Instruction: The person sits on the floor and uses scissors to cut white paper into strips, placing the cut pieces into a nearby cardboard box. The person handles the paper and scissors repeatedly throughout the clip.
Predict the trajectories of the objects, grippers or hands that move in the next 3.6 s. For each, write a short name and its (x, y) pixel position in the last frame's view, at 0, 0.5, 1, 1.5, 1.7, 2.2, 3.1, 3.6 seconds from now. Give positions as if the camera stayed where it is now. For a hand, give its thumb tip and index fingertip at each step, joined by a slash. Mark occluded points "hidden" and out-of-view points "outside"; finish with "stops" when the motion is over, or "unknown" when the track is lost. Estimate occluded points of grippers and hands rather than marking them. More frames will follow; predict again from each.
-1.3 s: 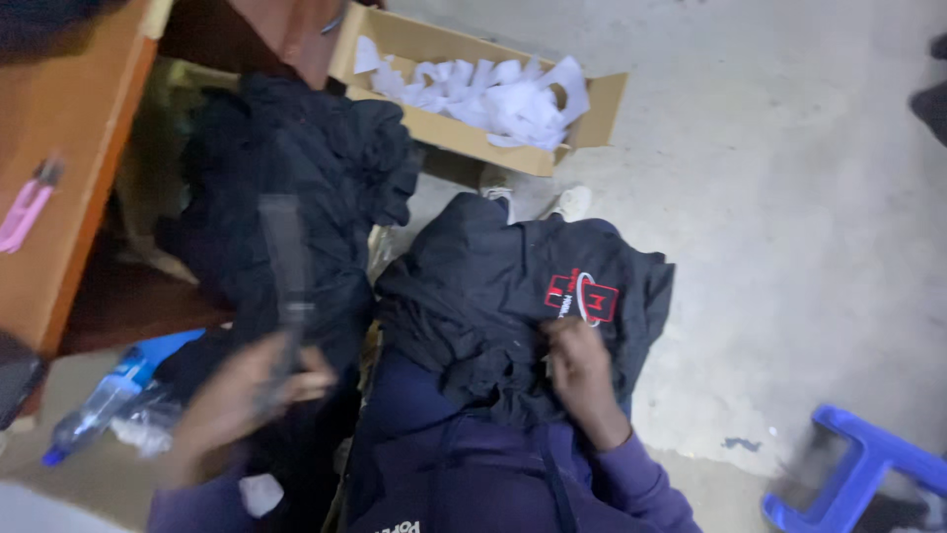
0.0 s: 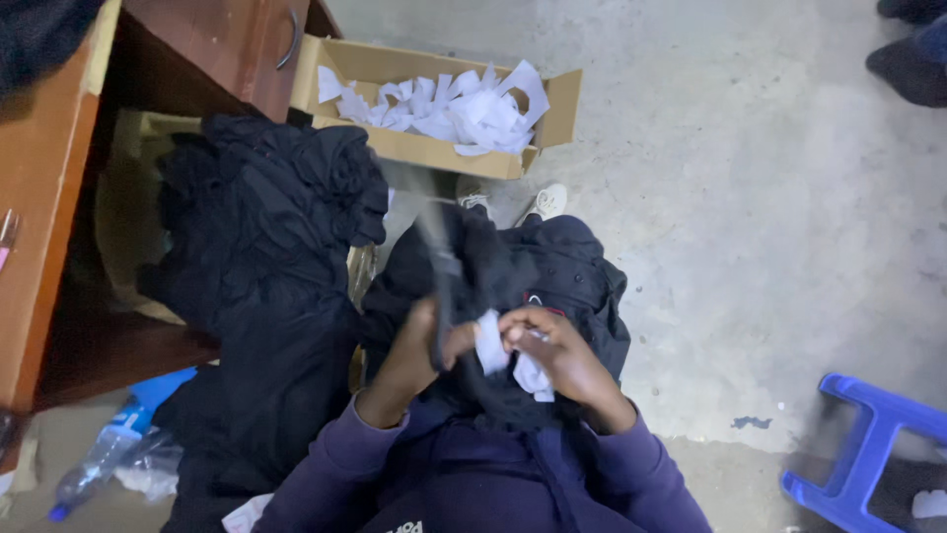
large black-handled scissors: (442, 269) (384, 246) (401, 247) (456, 251) (394, 204) (382, 210) (504, 278) (472, 369)
black shirt with red embroidered logo: (511, 303) (497, 308) (486, 323) (478, 308) (499, 306) (494, 319) (485, 302) (477, 306)
white backing paper sheet with red stitching: (490, 342) (470, 355) (482, 255) (538, 289) (502, 296) (496, 266) (532, 298) (544, 273)
small white paper scrap: (534, 376) (519, 365) (525, 330) (590, 348) (549, 393) hidden hidden hidden
left hand: (482, 349)/(474, 322) (435, 322)/(422, 301) (472, 292)/(460, 284) (479, 292)/(458, 273) (452, 269)/(442, 258) (435, 260)/(430, 261) (529, 348)/(501, 318) (457, 440)/(459, 442)
right hand: (514, 339)/(498, 341) (492, 336)/(493, 328) (529, 282)/(532, 290) (605, 304)/(607, 317) (538, 350)/(537, 360) (534, 316)/(530, 298) (501, 332)/(509, 334) (561, 328)/(549, 270)

